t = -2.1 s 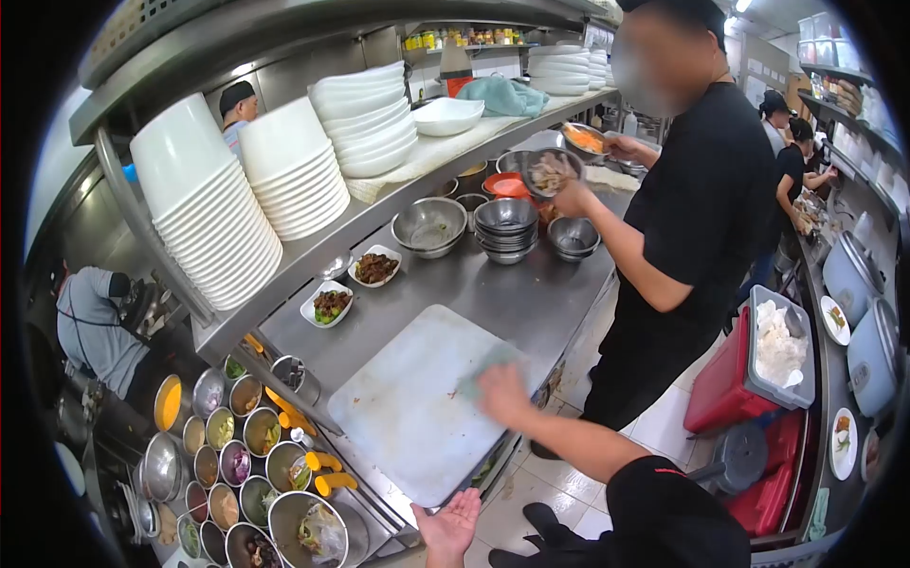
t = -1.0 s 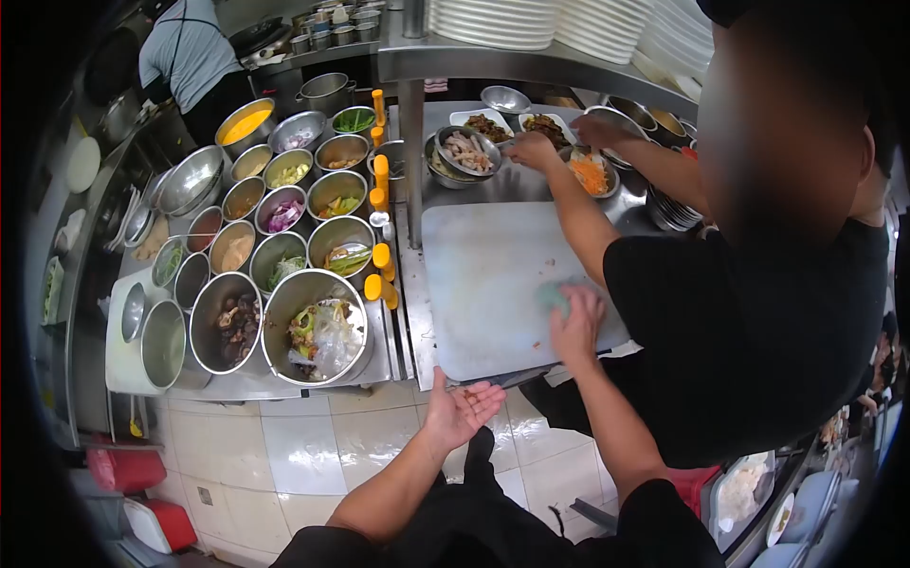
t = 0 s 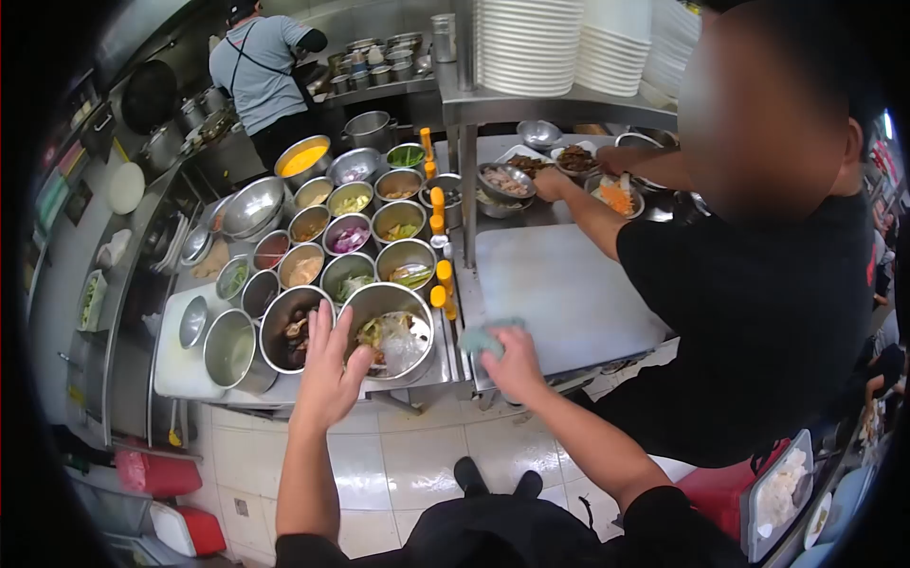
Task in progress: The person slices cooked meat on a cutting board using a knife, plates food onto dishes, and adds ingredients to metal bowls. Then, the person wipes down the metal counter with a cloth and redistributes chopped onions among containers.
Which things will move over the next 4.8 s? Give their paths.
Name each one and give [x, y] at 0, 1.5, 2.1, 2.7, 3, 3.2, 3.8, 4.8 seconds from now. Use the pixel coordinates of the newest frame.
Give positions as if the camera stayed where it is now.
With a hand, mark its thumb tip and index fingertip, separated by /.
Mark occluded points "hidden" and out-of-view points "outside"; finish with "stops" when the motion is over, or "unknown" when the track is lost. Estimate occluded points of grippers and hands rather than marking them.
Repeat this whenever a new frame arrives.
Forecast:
green cloth: [486, 339] [460, 335] stops
left hand: [361, 350]/[341, 308] [548, 448]/[537, 438] [658, 483]/[652, 473] [689, 501]/[678, 490] [679, 477]/[664, 467] [710, 437]/[698, 430] [793, 315]/[786, 306] [763, 260]/[754, 243]
right hand: [484, 355]/[489, 333] [578, 452]/[584, 440] outside outside outside [751, 509]/[748, 509] [814, 342]/[816, 340] [832, 160]/[834, 158]

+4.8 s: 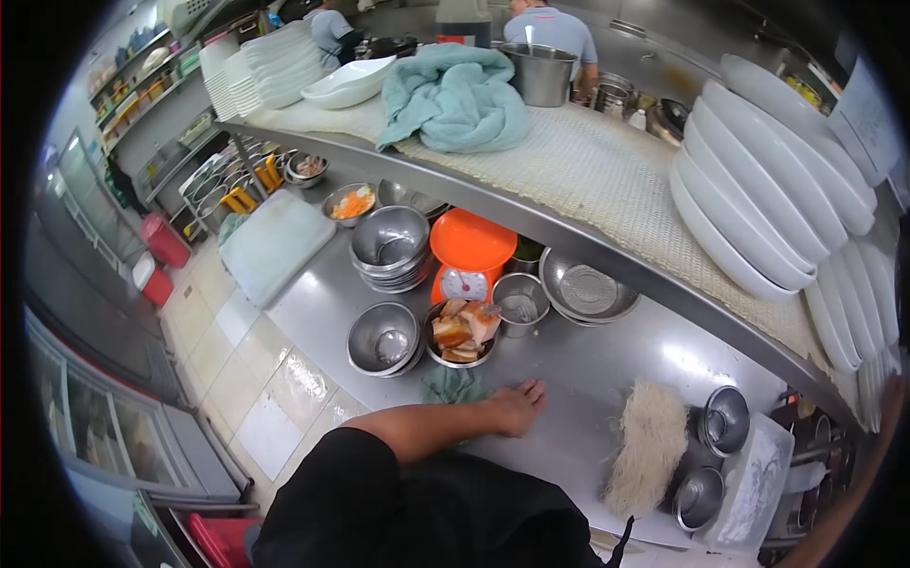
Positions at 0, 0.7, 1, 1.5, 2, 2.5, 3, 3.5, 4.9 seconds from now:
empty white plate: hidden hidden hidden hidden hidden [786, 549] outside [335, 526] [237, 333]
bundle of dried noodles: [647, 447] [647, 447] [647, 447] [647, 447] [647, 447] [654, 452] [522, 469] [260, 285] [288, 221]
left hand: [518, 428]/[541, 396] [520, 425]/[540, 395] [518, 432]/[540, 396] [523, 435]/[543, 394] [608, 421]/[595, 404] [655, 427]/[654, 425] [512, 459]/[534, 456] [241, 263]/[259, 261] [228, 297]/[239, 305]

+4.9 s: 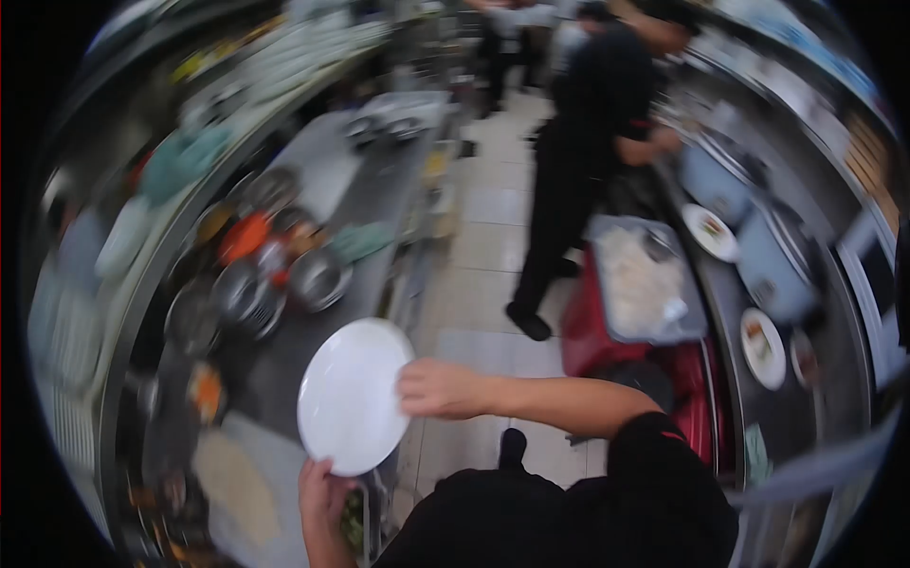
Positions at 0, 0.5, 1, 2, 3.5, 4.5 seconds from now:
white plate with rice and green beans: [762, 348] [762, 348] [767, 340] [785, 383] hidden hidden
empty white plate: [357, 396] [491, 354] [639, 346] [736, 333] hidden hidden
left hand: [328, 459]/[332, 444] [443, 395]/[444, 381] [601, 348]/[601, 344] [710, 339]/[711, 337] outside unknown
right hand: [418, 410]/[419, 405] [541, 390]/[538, 375] [755, 369]/[745, 378] [773, 418]/[771, 416] [435, 465]/[425, 452] outside

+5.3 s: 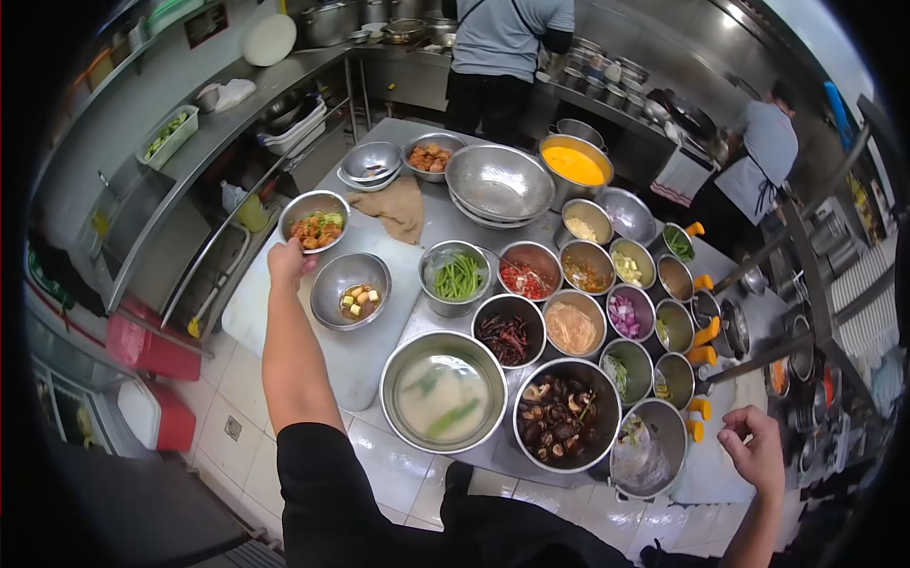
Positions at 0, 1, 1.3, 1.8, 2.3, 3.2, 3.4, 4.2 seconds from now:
metal bowl of fried pieces and greens: [314, 222] [257, 342] [258, 342] [413, 410] outside outside outside hidden
metal bowl with yellow cubes: [351, 290] [359, 267] [435, 263] hidden hidden hidden hidden hidden
left hand: [298, 234]/[300, 243] [242, 355]/[249, 353] [242, 358]/[248, 354] [340, 409]/[346, 370] outside outside outside unknown
right hand: [723, 438]/[730, 425] [361, 307]/[362, 306] [442, 298]/[445, 298] [636, 487]/[653, 462] outside outside outside unknown

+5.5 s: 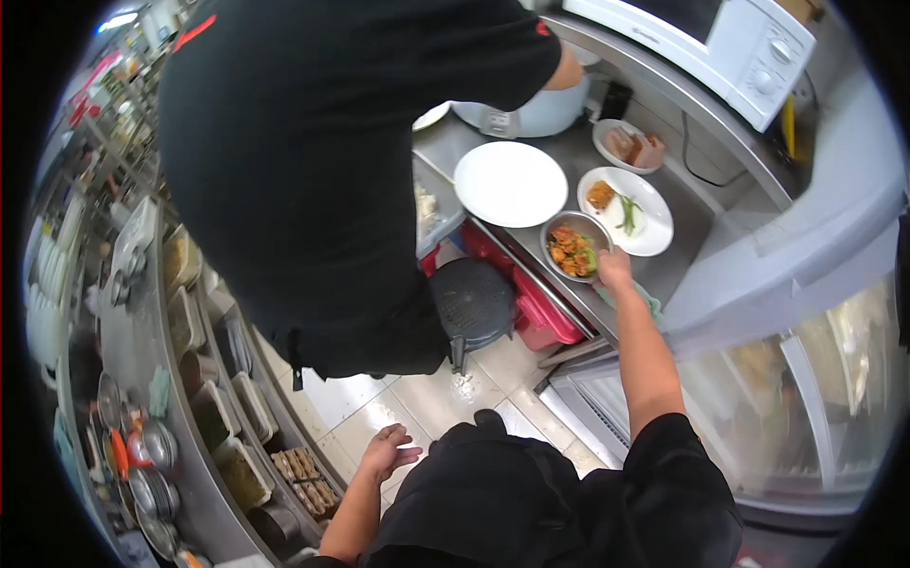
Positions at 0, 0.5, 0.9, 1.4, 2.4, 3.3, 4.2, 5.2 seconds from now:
green cloth: [159, 392] [159, 392] [159, 392] [159, 392] [149, 267] [150, 262] hidden [156, 264]
left hand: [402, 429]/[402, 428] [370, 469]/[376, 467] [284, 503]/[289, 494] [175, 403]/[176, 410] [149, 273]/[148, 270] [155, 264]/[154, 260] [115, 330]/[112, 340] [155, 266]/[154, 263]
right hand: [602, 251]/[606, 250] [614, 212]/[618, 221] [236, 472]/[220, 453] [203, 392]/[214, 379] [173, 257]/[180, 255] [142, 245]/[151, 246] stops

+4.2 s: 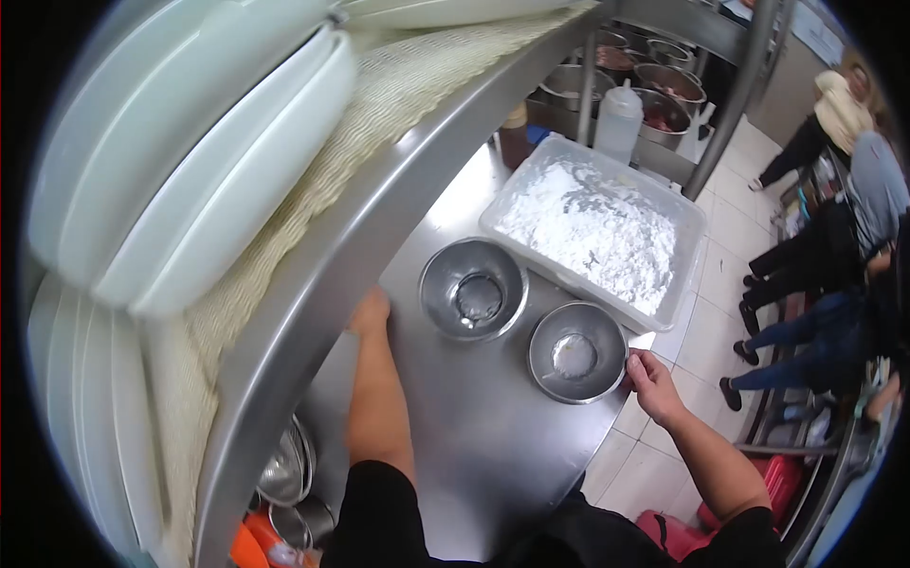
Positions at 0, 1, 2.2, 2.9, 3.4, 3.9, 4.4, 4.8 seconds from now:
green cloth: hidden [602, 448] [353, 485] [559, 428] [456, 330] [589, 343] [558, 365] [434, 560]
empty metal bowl: [577, 352] [580, 350] [554, 409] [436, 454] stops
empty metal bowl: [473, 288] [473, 288] [473, 288] [473, 288] [583, 365] [679, 395] [716, 412] [615, 443]
left hand: [374, 282]/[351, 277] [598, 463]/[604, 453] [367, 501]/[356, 491] [589, 441]/[582, 417] [480, 322]/[450, 315] [602, 354]/[606, 339] [564, 379]/[566, 364] [454, 562]/[443, 555]
right hand: [630, 358]/[621, 357] [615, 355]/[610, 353] [590, 403]/[589, 397] [485, 372]/[509, 377] [628, 374]/[624, 379] [709, 402]/[704, 400] [744, 415]/[738, 412] [660, 443]/[650, 439]

